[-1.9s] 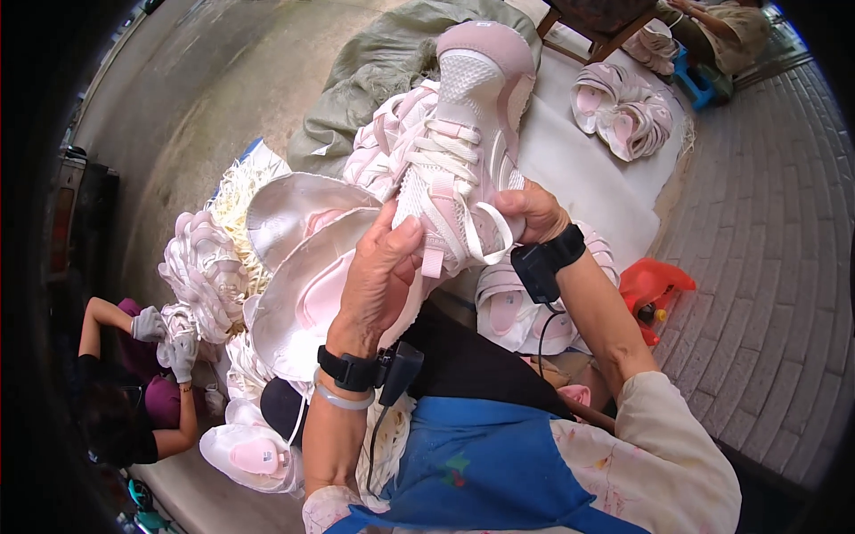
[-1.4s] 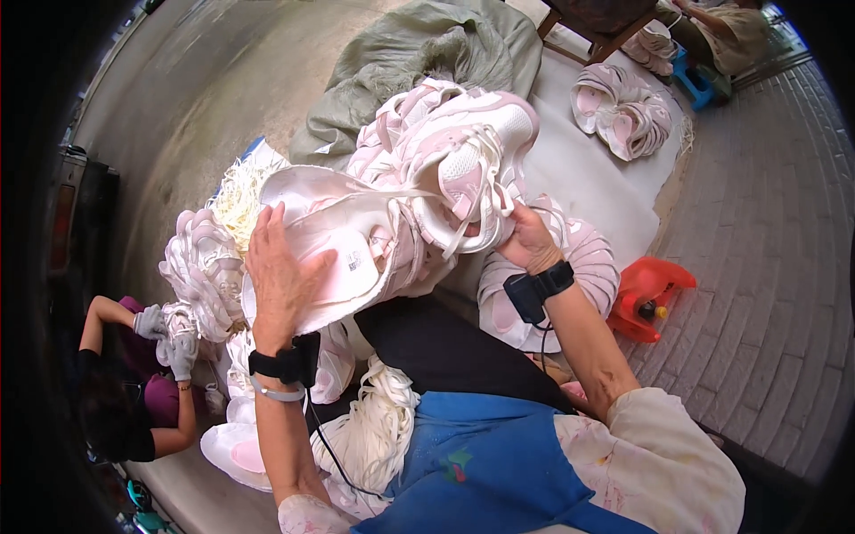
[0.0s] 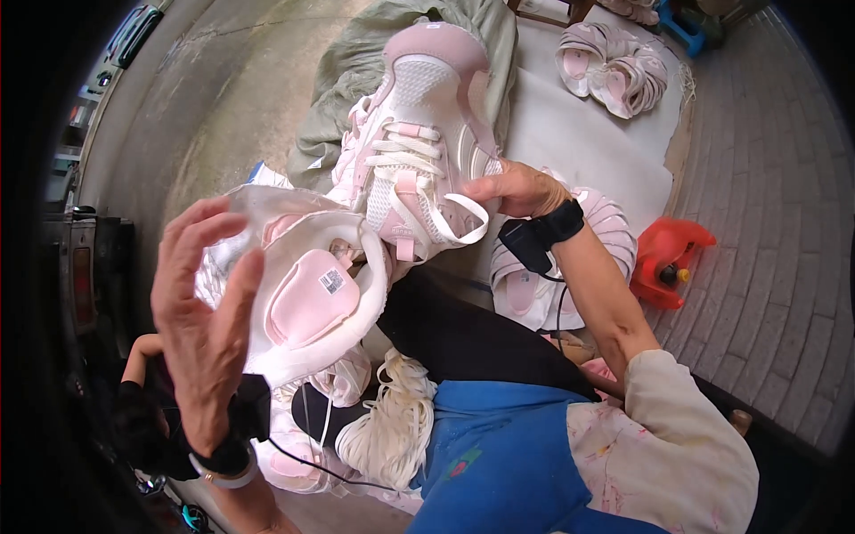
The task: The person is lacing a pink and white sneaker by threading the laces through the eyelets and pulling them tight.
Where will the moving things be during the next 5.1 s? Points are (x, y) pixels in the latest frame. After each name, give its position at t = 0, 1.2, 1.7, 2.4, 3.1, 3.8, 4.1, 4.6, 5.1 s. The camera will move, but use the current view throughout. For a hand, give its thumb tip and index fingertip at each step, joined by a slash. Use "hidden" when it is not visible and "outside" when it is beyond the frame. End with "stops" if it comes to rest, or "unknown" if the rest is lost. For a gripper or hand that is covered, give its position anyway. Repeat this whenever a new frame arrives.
pink and white sneaker upper: (427, 144) (362, 138) (323, 151) (316, 149) (307, 151) (323, 138) (316, 141) (315, 145) (321, 153)
white shoelace: (414, 171) (377, 156) (323, 150) (314, 165) (304, 168) (328, 161) (318, 159) (306, 159) (331, 172)
left hand: (245, 264)/(233, 236) (326, 153)/(343, 151) (284, 161)/(311, 150) (284, 172)/(314, 156) (274, 172)/(312, 145) (298, 163)/(328, 149) (288, 164)/(319, 147) (282, 164)/(320, 143) (301, 175)/(324, 157)
right hand: (460, 196)/(428, 177) (422, 132)/(400, 128) (373, 210)/(357, 171) (319, 289)/(307, 268) (370, 159)/(349, 146) (399, 151)/(415, 151) (409, 138)/(399, 125) (360, 148)/(357, 138) (374, 158)/(362, 151)

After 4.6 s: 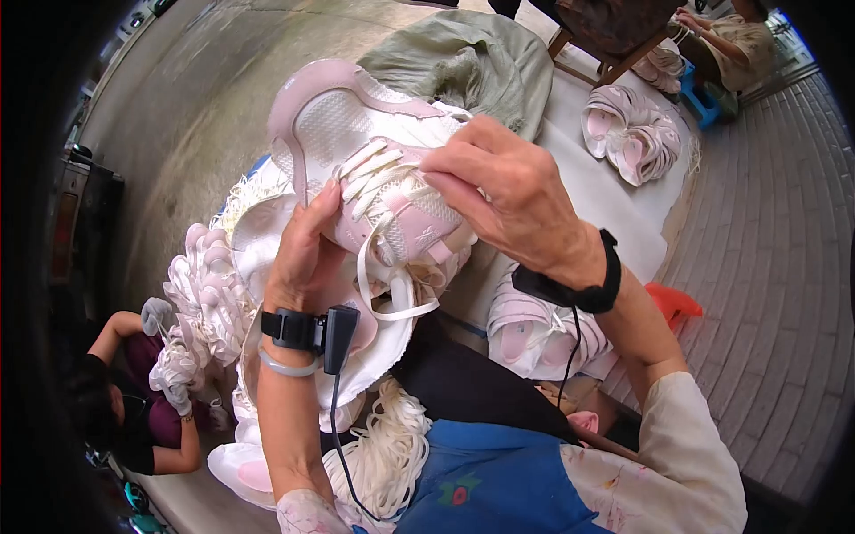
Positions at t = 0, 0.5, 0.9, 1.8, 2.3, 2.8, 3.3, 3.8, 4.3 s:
pink and white sneaker upper: (371, 167) (376, 176) (393, 172) (390, 167) (385, 164) (380, 168) (391, 165) (392, 158) (385, 160)
white shoelace: (377, 187) (389, 203) (407, 199) (401, 189) (397, 187) (395, 186) (406, 187) (400, 180) (437, 197)
left hand: (335, 179)/(374, 165) (352, 197)/(374, 180) (360, 191)/(384, 178) (355, 180)/(377, 171) (354, 179)/(380, 169) (350, 183)/(376, 171) (377, 168)/(400, 150) (366, 175)/(393, 161) (340, 180)/(372, 170)
right hand: (438, 192)/(440, 182) (438, 201)/(428, 191) (483, 235)/(487, 220) (482, 185)/(482, 180) (458, 202)/(458, 181) (492, 140)/(471, 114) (445, 183)/(425, 172) (478, 131)/(469, 118) (676, 61)/(636, 43)

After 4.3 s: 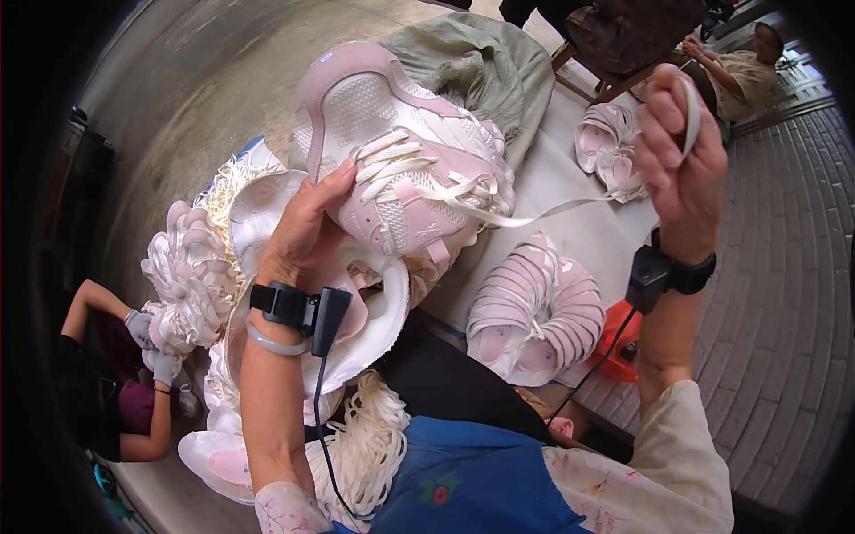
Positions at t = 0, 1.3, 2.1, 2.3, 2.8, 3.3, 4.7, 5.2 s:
white shoelace: (448, 191) (392, 169) (391, 167) (391, 167) (394, 170) (416, 157) (385, 161) (392, 167)
left hand: (347, 164)/(378, 158) (344, 156)/(381, 154) (341, 152)/(384, 154) (341, 153)/(384, 155) (344, 154)/(383, 154) (378, 145)/(412, 140) (370, 146)/(405, 142) (366, 152)/(400, 146)
right hand: (692, 93)/(659, 71) (453, 192)/(441, 175) (456, 189)/(455, 184) (451, 187)/(453, 182) (439, 189)/(434, 189) (452, 173)/(442, 164) (429, 209)/(395, 192) (430, 190)/(407, 167)

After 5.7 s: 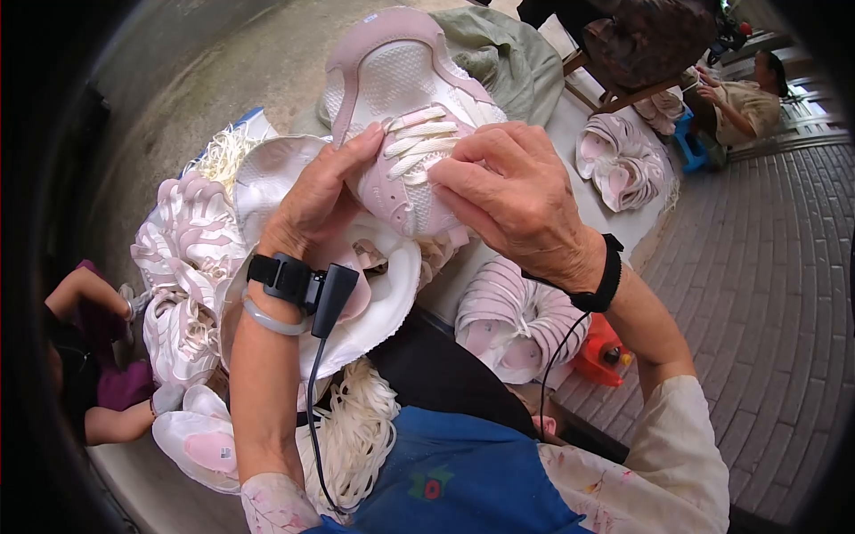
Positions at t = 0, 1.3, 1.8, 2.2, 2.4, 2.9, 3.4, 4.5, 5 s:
pink and white sneaker upper: (407, 123) (413, 136) (410, 144) (408, 139) (408, 134) (398, 128) (418, 131) (411, 135) (371, 153)
white shoelace: (419, 144) (430, 152) (422, 154) (419, 147) (419, 137) (412, 141) (429, 158) (405, 160) (345, 166)
left hand: (378, 124)/(412, 130) (402, 171)/(407, 142) (418, 190)/(423, 135) (414, 180)/(416, 131) (406, 164)/(413, 144) (400, 142)/(416, 136) (392, 131)/(403, 132) (377, 135)/(401, 134) (318, 137)/(355, 137)
right hand: (460, 185)/(448, 167) (476, 185)/(476, 163) (463, 186)/(464, 179) (460, 188)/(454, 180) (455, 183)/(450, 169) (432, 195)/(433, 178) (338, 265)/(342, 249) (460, 241)/(456, 221) (441, 225)/(457, 174)

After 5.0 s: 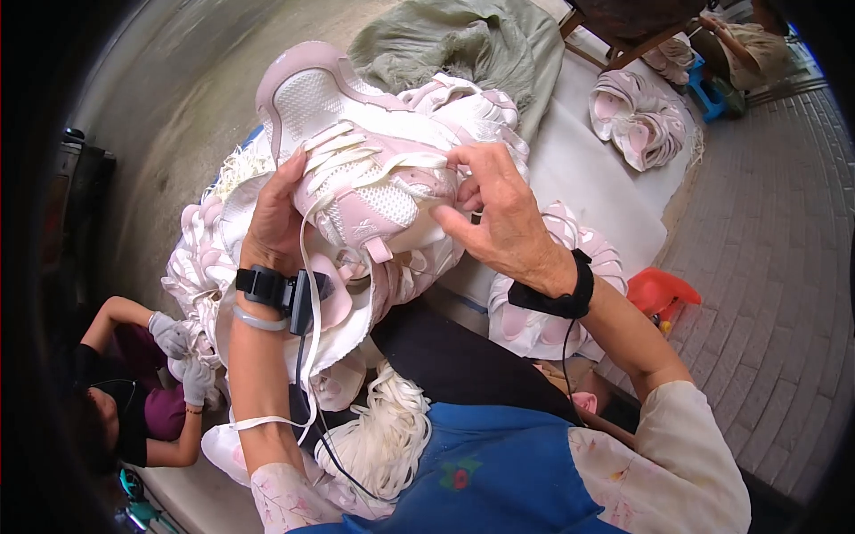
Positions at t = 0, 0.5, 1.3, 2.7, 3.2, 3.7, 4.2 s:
pink and white sneaker upper: (358, 154) (301, 167) (414, 216) (375, 214) (315, 230) (279, 252) (149, 304)
white shoelace: (337, 171) (279, 170) (414, 216) (375, 214) (289, 231) (251, 247) (96, 319)
bundle of nested sneaker uppers: (381, 254) (365, 254) (327, 214) (277, 239) (296, 288) (317, 275) (304, 309)
left hand: (302, 150)/(343, 140) (240, 142)/(286, 127) (375, 193)/(403, 203) (314, 219)/(311, 204) (253, 251)/(265, 245) (212, 268)/(238, 244) (177, 432)/(88, 347)
right hand: (442, 212)/(449, 157) (345, 210)/(374, 161) (464, 269)/(455, 235) (418, 272)/(436, 203) (350, 249)/(349, 177) (317, 312)/(317, 221) (364, 361)/(356, 315)

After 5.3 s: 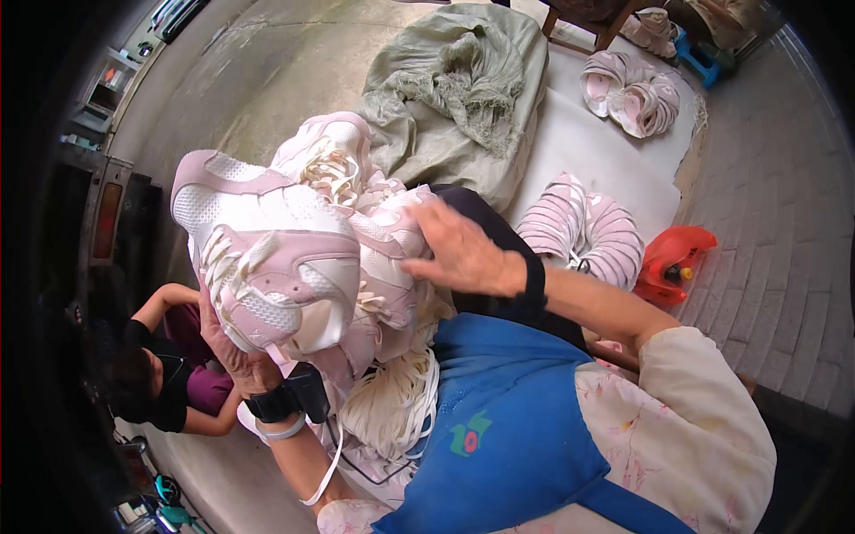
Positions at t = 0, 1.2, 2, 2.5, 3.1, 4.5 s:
pink and white sneaker upper: (267, 251) (467, 233) (469, 215) (465, 211) (458, 211) (464, 207)
white shoelace: (234, 264) (466, 217) (453, 201) (461, 198) (448, 198) (425, 220)
bundle of nested sneaker uppers: (367, 240) (381, 235) (397, 219) stops
left hand: (209, 292)/(221, 264) (422, 198)/(428, 210) (429, 258)/(425, 225) (425, 244)/(414, 241) (386, 199)/(375, 232) (158, 258)/(166, 246)
right hand: (411, 265)/(411, 213) (484, 267)/(502, 193) (502, 209)/(481, 161) (492, 234)/(488, 166) (491, 224)/(489, 218) (505, 229)/(506, 210)

